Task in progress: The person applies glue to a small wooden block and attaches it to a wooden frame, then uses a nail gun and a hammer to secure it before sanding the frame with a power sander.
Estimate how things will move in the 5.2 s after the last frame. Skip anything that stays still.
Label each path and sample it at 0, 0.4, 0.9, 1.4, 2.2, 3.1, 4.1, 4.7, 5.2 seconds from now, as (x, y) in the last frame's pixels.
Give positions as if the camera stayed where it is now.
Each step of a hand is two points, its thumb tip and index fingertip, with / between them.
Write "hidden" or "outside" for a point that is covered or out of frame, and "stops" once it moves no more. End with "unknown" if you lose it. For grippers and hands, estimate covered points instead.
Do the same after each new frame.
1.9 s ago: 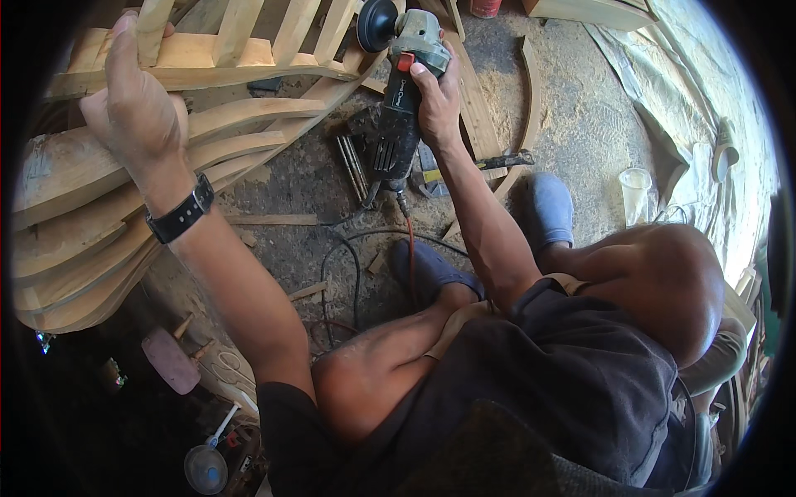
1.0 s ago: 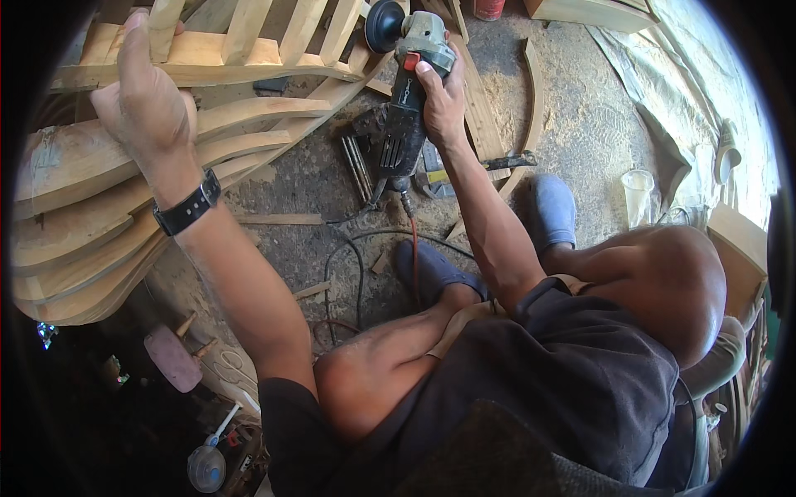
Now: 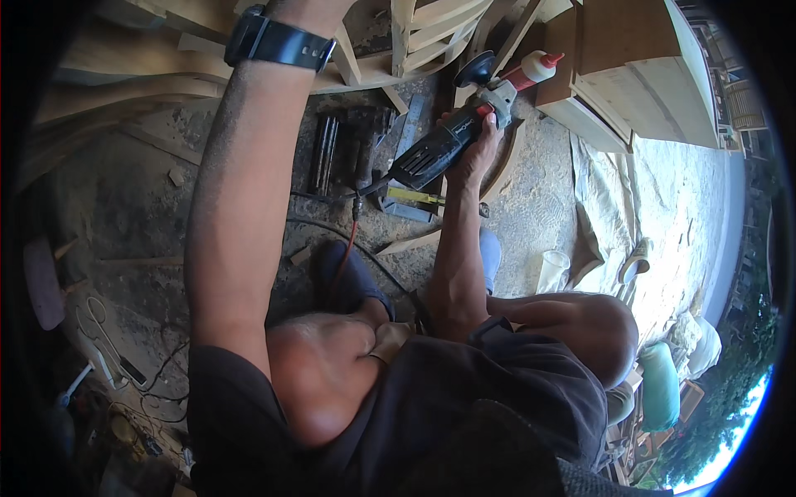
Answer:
angle grinder sander: (455, 132) (441, 121) (437, 125) (441, 125) (436, 124) (438, 130) (431, 128) (432, 122) (430, 121)
right hand: (490, 114)/(490, 106) (478, 98)/(484, 87) (469, 105)/(479, 94) (471, 104)/(481, 95) (466, 104)/(479, 97) (465, 109)/(484, 102) (462, 109)/(482, 102) (463, 104)/(474, 93) (461, 103)/(473, 91)

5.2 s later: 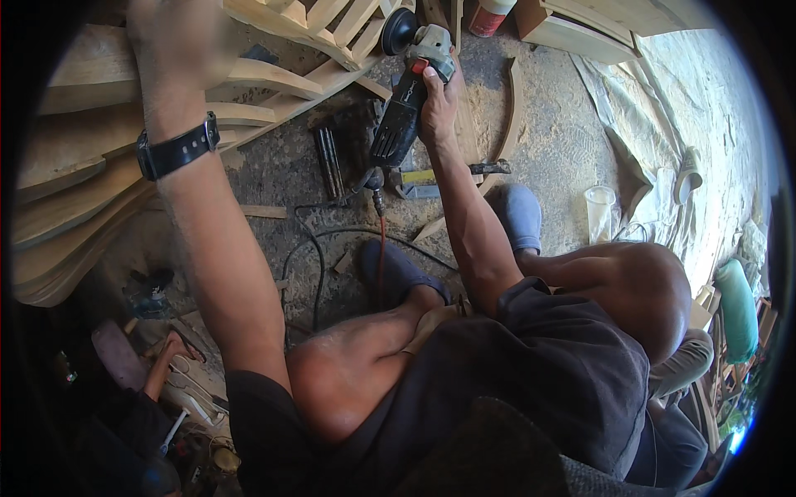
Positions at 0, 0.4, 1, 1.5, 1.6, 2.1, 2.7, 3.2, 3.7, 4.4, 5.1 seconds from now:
angle grinder sander: (408, 98) (408, 99) (412, 105) (415, 82) (420, 81) (425, 92) (422, 138) (405, 192) (307, 212) (267, 162) (268, 171)
right hand: (427, 68)/(439, 50) (426, 70)/(437, 53) (432, 73)/(446, 58) (437, 49)/(443, 38) (440, 48)/(444, 37) (443, 59)/(447, 48) (424, 112)/(429, 97) (421, 154)/(383, 164) (325, 202)/(330, 199) (355, 167)/(359, 175) (387, 100)/(385, 107)

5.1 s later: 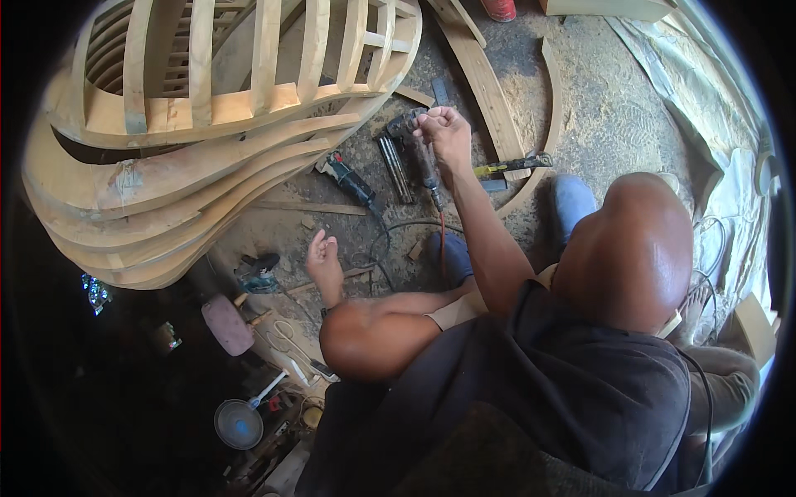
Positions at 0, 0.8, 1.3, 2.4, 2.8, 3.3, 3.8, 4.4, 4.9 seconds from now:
small wooden block: (417, 250) hidden hidden (423, 235) (376, 140) (478, 133) (476, 159) stops
short curved wooden strip: (415, 96) (415, 96) (415, 96) (415, 96) (415, 96) (415, 96) (414, 90) (402, 73) (334, 34)
left hand: (328, 240)/(318, 232) (211, 218)/(199, 190) (394, 257)/(398, 248) (416, 240)/(421, 235) (386, 165)/(382, 148) (389, 180)/(385, 165) (390, 164)/(388, 145) (404, 92)/(398, 94) (338, 58)/(319, 53)
right hand: (419, 112)/(420, 118) (469, 100)/(468, 102) (468, 95)/(469, 106) (396, 218)/(396, 205) (383, 148)/(379, 132) (463, 127)/(471, 112) (432, 98)/(432, 95) (447, 90)/(441, 88) (371, 48)/(372, 34)

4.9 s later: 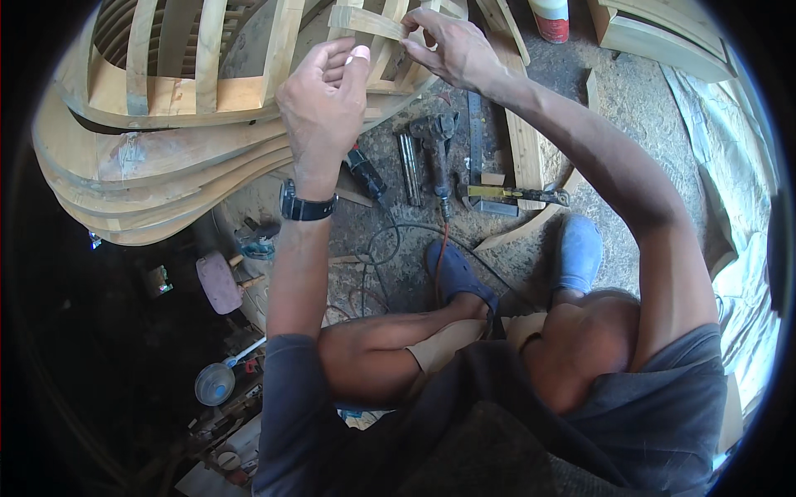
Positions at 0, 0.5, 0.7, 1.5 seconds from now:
short curved wooden strip: (368, 22) (363, 21) (360, 31) (353, 38)
left hand: (364, 52)/(346, 41) (379, 25)/(334, 25) (366, 26)/(330, 34) (363, 29)/(322, 32)

